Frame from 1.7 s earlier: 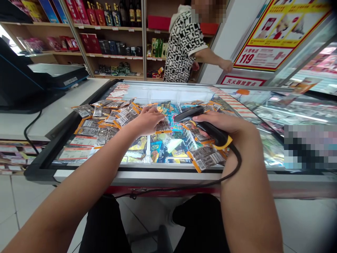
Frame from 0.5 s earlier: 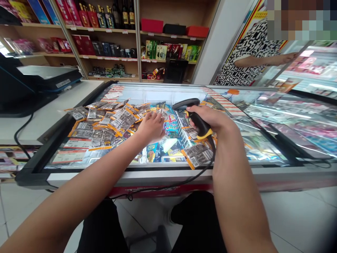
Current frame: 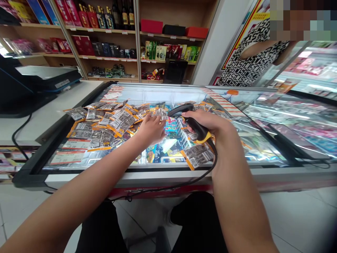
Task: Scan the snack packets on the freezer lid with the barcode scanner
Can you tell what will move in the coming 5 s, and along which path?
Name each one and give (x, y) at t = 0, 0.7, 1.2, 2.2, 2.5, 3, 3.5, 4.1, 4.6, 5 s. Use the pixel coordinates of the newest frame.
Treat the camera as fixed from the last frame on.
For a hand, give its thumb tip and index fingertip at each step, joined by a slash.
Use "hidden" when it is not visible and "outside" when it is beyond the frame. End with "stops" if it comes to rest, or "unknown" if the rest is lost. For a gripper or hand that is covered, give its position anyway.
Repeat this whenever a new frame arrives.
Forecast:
black and yellow barcode scanner: (191, 120) (204, 103) (192, 120) (193, 120) (195, 115) (201, 106) (199, 106) (205, 102) (195, 118) (194, 119)
orange-edged snack packet: hidden (187, 136) (173, 123) (172, 124) (167, 123) (154, 123) (154, 123) hidden hidden hidden
orange-edged snack packet: hidden hidden hidden hidden hidden hidden (183, 125) (174, 120) stops
left hand: (165, 131)/(165, 122) (187, 154)/(196, 141) (186, 152)/(181, 129) (184, 150)/(180, 128) (183, 147)/(176, 126) (188, 145)/(184, 130) (185, 140)/(178, 132) (169, 123)/(169, 116) (183, 142)/(179, 129) (185, 143)/(179, 127)
right hand: (179, 115)/(185, 122) (201, 90)/(197, 99) (181, 115)/(187, 122) (182, 115)/(187, 123) (187, 108)/(189, 115) (197, 95)/(194, 102) (194, 95)/(193, 103) (201, 91)/(199, 100) (185, 111)/(189, 118) (184, 113)/(188, 119)

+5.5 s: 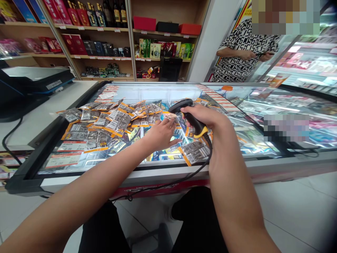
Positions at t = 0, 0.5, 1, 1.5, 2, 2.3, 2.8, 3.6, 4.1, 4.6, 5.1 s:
black and yellow barcode scanner: (190, 116) (192, 115) (197, 103) (196, 103) (189, 113) (189, 113) (190, 112) (198, 100) (192, 117) (196, 123) (201, 135)
orange-edged snack packet: (170, 119) (170, 118) (159, 115) (159, 115) hidden hidden hidden hidden hidden hidden hidden
orange-edged snack packet: hidden hidden hidden (182, 123) (168, 114) (168, 114) (167, 114) (161, 111) hidden hidden hidden
orange-edged snack packet: (194, 152) (194, 152) (194, 152) (194, 152) (194, 152) (194, 152) (194, 152) (195, 147) (166, 117) (165, 116) (168, 118)
left hand: (181, 140)/(176, 124) (180, 140)/(175, 125) (180, 136)/(179, 125) (185, 150)/(180, 136) (187, 144)/(177, 125) (187, 144)/(177, 124) (187, 143)/(176, 123) (182, 153)/(190, 147) (166, 125)/(165, 121) stops
right hand: (179, 110)/(184, 116) (183, 109)/(186, 115) (191, 93)/(190, 101) (192, 95)/(191, 103) (181, 107)/(184, 115) (180, 107)/(183, 115) (180, 105)/(184, 114) (195, 87)/(191, 97) (182, 112)/(186, 121) (181, 118)/(189, 124) (193, 124)/(195, 133)

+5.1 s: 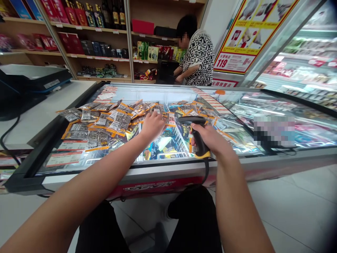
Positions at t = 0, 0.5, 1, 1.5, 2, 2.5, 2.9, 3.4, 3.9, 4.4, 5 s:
black and yellow barcode scanner: (196, 135) (195, 140) (198, 133) (179, 113) (181, 104) (179, 106) (176, 107) (182, 103) (181, 119) stops
orange-edged snack packet: hidden hidden hidden hidden hidden hidden hidden (160, 117) (157, 110) stops
left hand: (166, 125)/(163, 124) (166, 125)/(162, 125) (168, 128)/(172, 122) (164, 124)/(161, 123) (164, 122)/(166, 113) (154, 117)/(154, 111) (155, 115)/(155, 112) (156, 125)/(156, 124) (153, 118)/(151, 120) stops
right hand: (189, 125)/(191, 134) (189, 130)/(189, 139) (193, 125)/(192, 132) (178, 103)/(173, 112) (184, 96)/(178, 104) (179, 98)/(174, 105) (176, 98)/(171, 106) (180, 94)/(177, 102) (173, 113)/(177, 119) (174, 112)/(176, 120) (176, 111)/(179, 119)

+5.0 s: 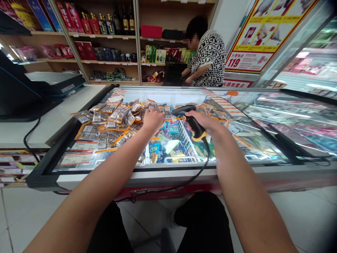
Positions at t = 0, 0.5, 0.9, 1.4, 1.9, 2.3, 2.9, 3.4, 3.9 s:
black and yellow barcode scanner: (191, 119) (187, 119) (188, 117) (197, 120) (196, 120) (199, 119) (183, 116) (199, 114) (186, 116)
orange-edged snack packet: (164, 112) (158, 109) (154, 105) (154, 105) (154, 105) (154, 105) (154, 105) hidden hidden
orange-edged snack packet: hidden hidden (177, 116) (171, 115) (171, 115) (172, 113) (168, 115) (155, 115) hidden
left hand: (162, 119)/(160, 122) (163, 117)/(158, 118) (175, 124)/(174, 118) (179, 131)/(174, 121) (179, 130)/(174, 121) (178, 130)/(174, 121) (179, 126)/(176, 123) (174, 126)/(166, 125) (174, 129)/(175, 121)
right hand: (184, 114)/(188, 121) (183, 111)/(185, 119) (184, 109)/(185, 117) (190, 113)/(192, 120) (190, 113)/(191, 120) (192, 112)/(194, 119) (180, 109)/(180, 117) (194, 106)/(194, 115) (182, 107)/(182, 114)

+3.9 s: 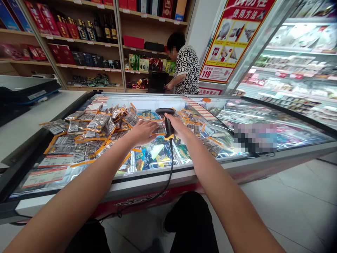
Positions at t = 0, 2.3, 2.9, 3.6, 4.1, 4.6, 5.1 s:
black and yellow barcode scanner: (167, 122) (171, 121) (171, 122) (173, 119) (167, 113) (165, 119) (168, 120)
orange-edged snack packet: (158, 128) (154, 121) (156, 121) (157, 122) (143, 117) hidden hidden
left hand: (158, 134)/(159, 126) (156, 132)/(155, 128) (160, 138)/(158, 129) (160, 136)/(157, 129) (156, 132)/(151, 129) (154, 134)/(153, 126) (165, 141)/(162, 131)
right hand: (164, 113)/(164, 120) (166, 115)/(166, 120) (166, 116)/(168, 123) (170, 112)/(170, 119) (164, 107)/(166, 113) (160, 112)/(163, 119) (161, 113)/(165, 120)

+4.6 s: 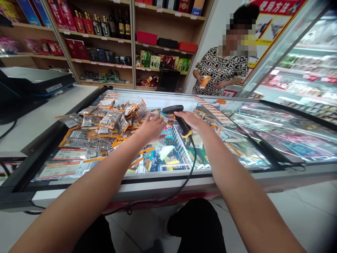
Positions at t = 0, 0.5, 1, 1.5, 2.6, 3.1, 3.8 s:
black and yellow barcode scanner: (179, 119) (182, 120) (189, 117) (189, 120) (189, 122) (193, 117) (189, 119)
orange-edged snack packet: (167, 120) (169, 122) (169, 121) (161, 117) (161, 116) (159, 116) hidden
left hand: (166, 134)/(165, 126) (177, 143)/(173, 132) (176, 138)/(169, 129) (170, 135)/(165, 125) (175, 136)/(165, 122) (174, 135)/(163, 122) (174, 127)/(167, 127)
right hand: (173, 112)/(175, 119) (175, 113)/(179, 121) (184, 110)/(186, 119) (183, 113)/(188, 121) (181, 115)/(185, 123) (187, 109)/(188, 118) (183, 112)/(185, 122)

